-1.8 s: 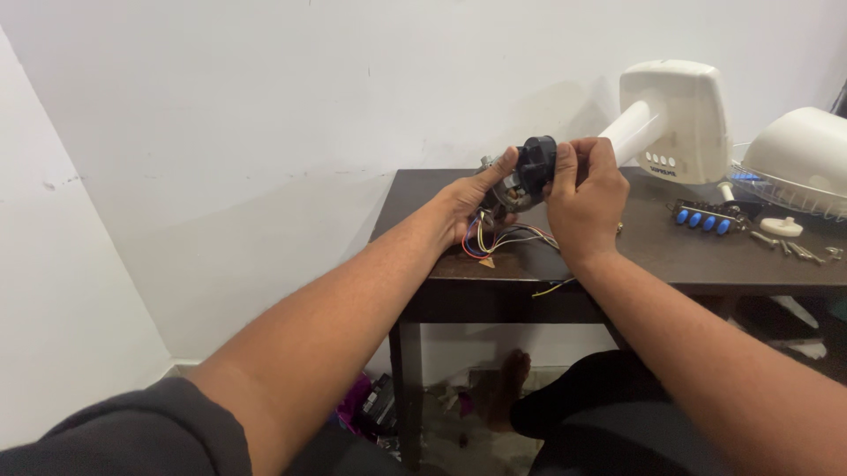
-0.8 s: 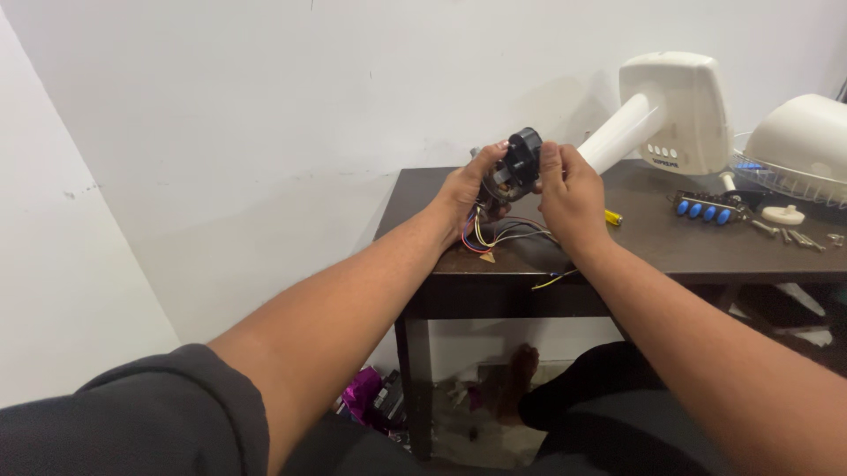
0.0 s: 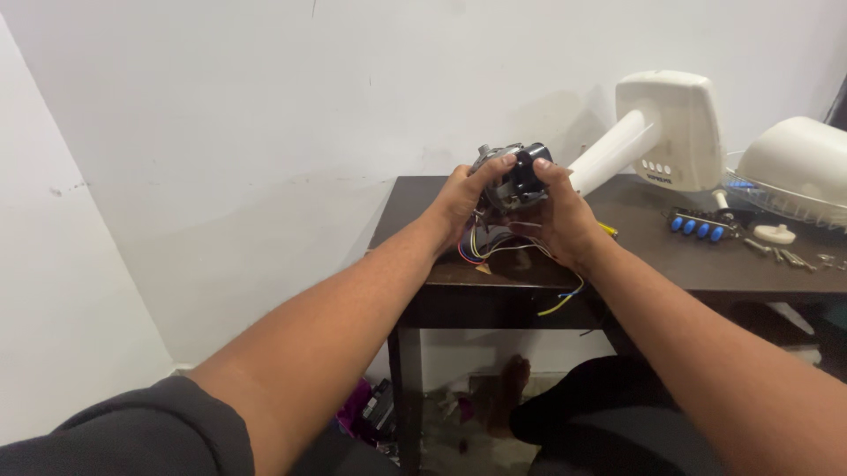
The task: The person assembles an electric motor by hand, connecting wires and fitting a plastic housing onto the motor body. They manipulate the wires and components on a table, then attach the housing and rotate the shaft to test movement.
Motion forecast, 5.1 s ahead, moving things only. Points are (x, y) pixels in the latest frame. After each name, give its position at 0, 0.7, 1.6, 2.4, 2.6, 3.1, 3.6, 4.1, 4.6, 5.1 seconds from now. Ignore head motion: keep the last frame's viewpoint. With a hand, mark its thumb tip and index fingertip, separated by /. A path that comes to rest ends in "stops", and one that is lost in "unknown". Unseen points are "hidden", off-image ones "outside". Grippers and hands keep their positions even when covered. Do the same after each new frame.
electric fan motor with black gearbox and colored wires: (511, 178) (519, 184) (517, 194) (527, 179) (525, 174) (521, 177) (524, 177) (528, 175) (548, 166) (530, 173)
left hand: (509, 161)/(517, 184) (514, 164)/(513, 178) (507, 161)/(529, 180) (513, 180)/(524, 155) (505, 186)/(515, 140) (489, 197)/(511, 135) (483, 194)/(514, 136) (498, 138)/(524, 154) (511, 160)/(539, 171) (504, 177)/(544, 173)
right hand: (541, 163)/(508, 173) (544, 169)/(512, 171) (507, 183)/(559, 159) (521, 186)/(563, 144) (510, 202)/(562, 138) (496, 219)/(554, 137) (494, 217)/(554, 135) (498, 212)/(561, 134) (520, 185)/(586, 136) (516, 183)/(579, 137)

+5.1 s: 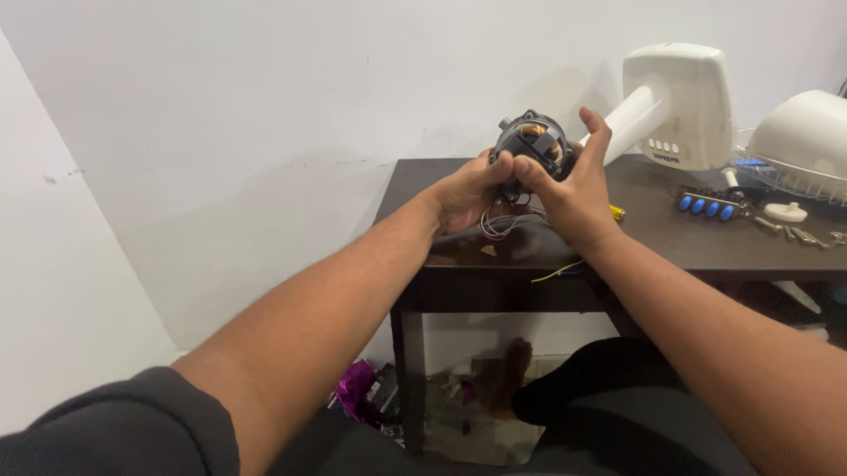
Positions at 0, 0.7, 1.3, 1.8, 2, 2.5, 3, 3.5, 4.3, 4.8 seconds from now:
electric fan motor with black gearbox and colored wires: (532, 151) (520, 156) (451, 117) (449, 120) (449, 121) (473, 126) (490, 113) (465, 98) (464, 102) (469, 104)
black gearbox cover with white plastic rod: (735, 192) (735, 192) (735, 192) (735, 192) (739, 185) (646, 68) (508, 79) (488, 69) (483, 83) (504, 95)
left hand: (504, 153)/(546, 150) (507, 138)/(529, 154) (398, 99)/(469, 106) (398, 100)/(467, 111) (402, 98)/(466, 111) (472, 111)/(494, 121) (495, 123)/(482, 94) (451, 131)/(462, 69) (459, 133)/(451, 75) (485, 137)/(449, 78)
right hand: (517, 161)/(583, 112) (505, 161)/(551, 136) (698, 167)/(705, 152) (775, 195)/(744, 184) (755, 197)/(744, 188) (674, 71)/(682, 47) (519, 85)/(516, 63) (503, 77)/(486, 57) (491, 100)/(466, 76) (508, 119)/(489, 73)

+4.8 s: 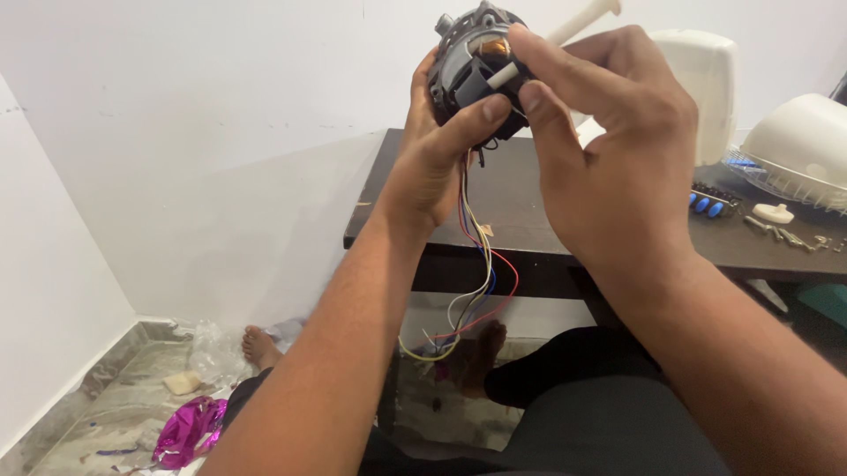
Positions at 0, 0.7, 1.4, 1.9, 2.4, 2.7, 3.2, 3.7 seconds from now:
electric fan motor with black gearbox and colored wires: (478, 73) (493, 77) (506, 70) (505, 77) (499, 85) (507, 84) (519, 84) (485, 86)
black gearbox cover with white plastic rod: (524, 63) (519, 48) (519, 43) (512, 76) (508, 82) (540, 77) (596, 88) (490, 48)
left hand: (497, 108)/(454, 44) (488, 105)/(482, 45) (486, 97)/(500, 52) (491, 104)/(496, 56) (493, 107)/(486, 64) (537, 99)/(477, 69) (593, 111)/(472, 78) (485, 68)/(495, 78)
right hand: (531, 89)/(518, 33) (550, 59)/(542, 34) (539, 82)/(545, 79) (525, 101)/(561, 38) (521, 102)/(558, 23) (544, 133)/(597, 28) (563, 139)/(635, 35) (543, 163)/(623, 49)

